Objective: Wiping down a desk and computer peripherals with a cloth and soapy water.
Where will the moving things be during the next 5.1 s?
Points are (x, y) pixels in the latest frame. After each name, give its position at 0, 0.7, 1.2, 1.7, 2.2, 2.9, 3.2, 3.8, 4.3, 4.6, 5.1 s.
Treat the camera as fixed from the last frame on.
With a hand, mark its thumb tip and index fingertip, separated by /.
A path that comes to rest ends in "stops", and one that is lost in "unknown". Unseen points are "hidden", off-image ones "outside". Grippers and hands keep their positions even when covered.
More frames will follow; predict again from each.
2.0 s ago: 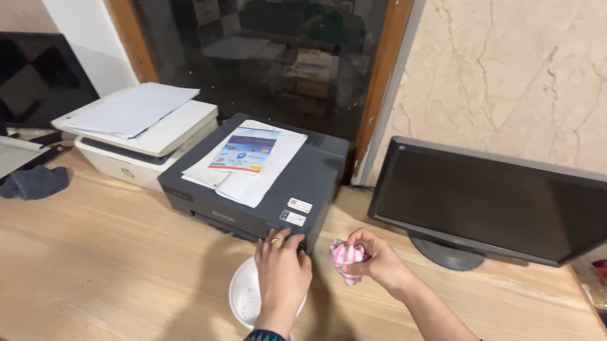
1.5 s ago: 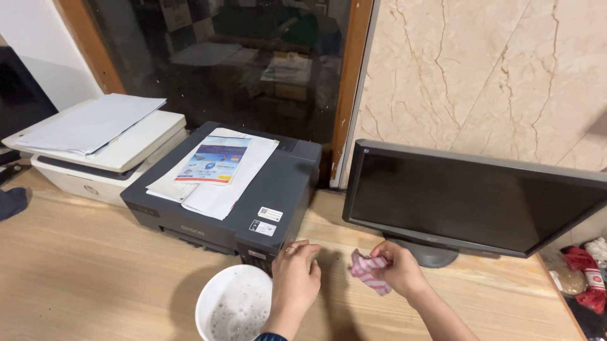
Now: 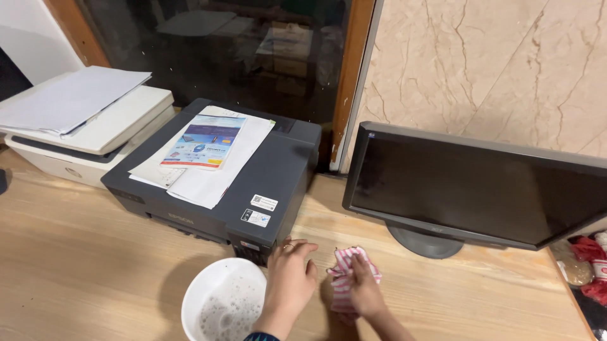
pink and white striped cloth: (351, 277) (369, 228) (341, 195) (333, 187) (321, 184) (307, 224) (305, 247) (343, 214) (349, 224) (330, 253) (334, 272)
left hand: (311, 265)/(314, 248) (301, 234)/(305, 217) (285, 225)/(289, 205) (283, 230)/(285, 211) (283, 237)/(285, 218) (284, 242)/(285, 220) (288, 236)/(289, 222) (283, 246)/(286, 228) (292, 262)/(293, 241) (305, 276)/(307, 252) (327, 290)/(332, 264)
right hand: (360, 278)/(353, 258) (355, 235)/(364, 218) (332, 209)/(346, 190) (323, 197)/(327, 179) (309, 197)/(312, 177) (293, 247)/(297, 225) (291, 279)/(290, 251) (344, 223)/(346, 210) (344, 244)/(340, 224) (323, 273)/(317, 246) (321, 313)/(321, 278)

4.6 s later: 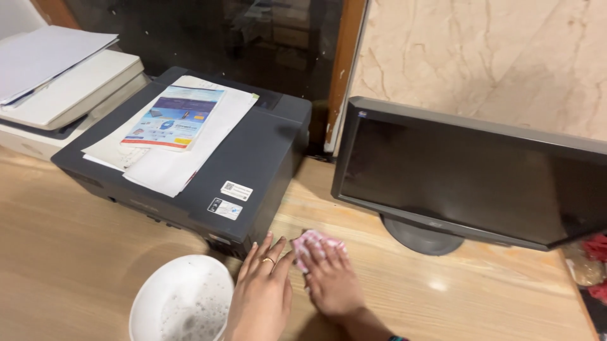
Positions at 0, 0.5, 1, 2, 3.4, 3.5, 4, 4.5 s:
pink and white striped cloth: (318, 250) (323, 270) (395, 256) (398, 280) (317, 274) (322, 258) (327, 233) (292, 294)
left hand: (286, 279)/(289, 252) (311, 294)/(318, 265) (312, 297)/(316, 270) (274, 320)/(284, 291) (285, 320)/(295, 283) (287, 325)/(296, 287) (287, 327)/(291, 293) outside/(281, 335)
right hand: (310, 273)/(304, 243) (306, 314)/(308, 275) (384, 279)/(385, 252) (379, 292)/(387, 266) (308, 307)/(304, 279) (316, 281)/(310, 253) (320, 255)/(316, 232) (288, 326)/(280, 294)

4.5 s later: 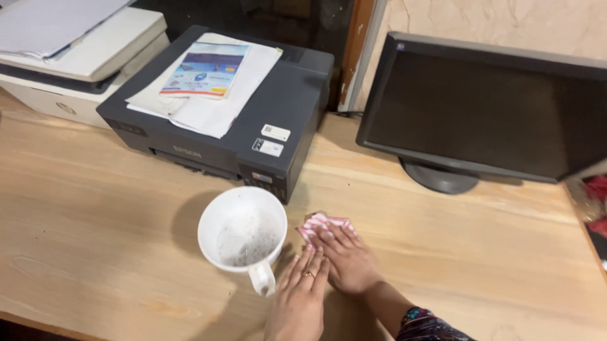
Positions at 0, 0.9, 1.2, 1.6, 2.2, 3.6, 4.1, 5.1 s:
pink and white striped cloth: (325, 231) (347, 280) (404, 282) (409, 295) (288, 325) outside outside (495, 262)
left hand: (317, 291)/(323, 259) (293, 312)/(305, 284) (266, 317)/(286, 289) (243, 319)/(258, 290) (207, 334)/(218, 302) outside/(316, 337) outside/(372, 338) (389, 326)/(396, 299)
right hand: (324, 257)/(314, 233) (334, 312)/(334, 279) (389, 304)/(394, 274) (391, 313)/(399, 281) outside/(270, 323) outside outside (486, 288)/(482, 258)

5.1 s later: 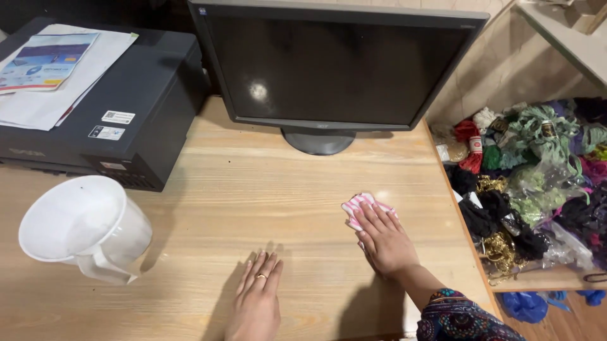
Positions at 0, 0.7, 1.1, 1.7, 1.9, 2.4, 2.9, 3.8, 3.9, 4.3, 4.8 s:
pink and white striped cloth: (367, 212) (337, 262) (372, 267) (464, 261) (465, 262) (353, 249) (299, 241) (286, 179) (286, 173) (299, 171) (346, 168)
left hand: (268, 287)/(277, 262) (290, 275)/(303, 251) (320, 272)/(331, 248) (300, 269)/(311, 244) (284, 265)/(290, 238) (226, 254)/(231, 230) (227, 244)/(234, 220) (250, 210)/(252, 189) (253, 212)/(255, 189) (277, 203)/(280, 182) (308, 197)/(311, 177)
right hand: (361, 236)/(357, 210) (324, 286)/(324, 255) (360, 296)/(357, 265) (443, 273)/(455, 249) (442, 271)/(455, 248) (341, 272)/(342, 241) (286, 266)/(287, 235) (277, 200)/(277, 175) (277, 194)/(276, 170) (289, 191)/(290, 167) (339, 189)/(337, 165)

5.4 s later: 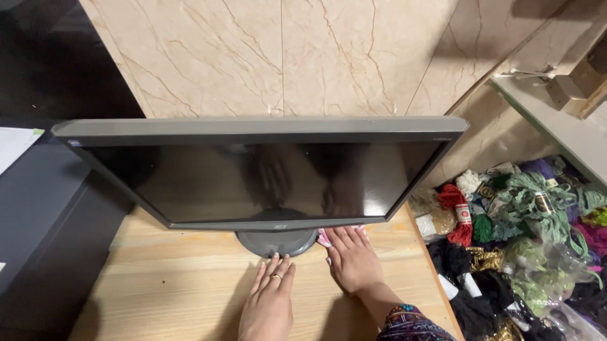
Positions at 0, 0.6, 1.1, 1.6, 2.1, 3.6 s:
pink and white striped cloth: (340, 235) hidden hidden hidden (417, 225) (330, 333)
left hand: (285, 290)/(288, 264) (303, 279)/(302, 248) (292, 275)/(298, 251) (312, 278)/(309, 247) (314, 287)/(309, 254) outside/(293, 307)
right hand: (330, 251)/(329, 227) (353, 219)/(357, 216) (366, 201)/(369, 184) (388, 211)/(394, 190) (406, 242)/(419, 221) outside/(317, 320)

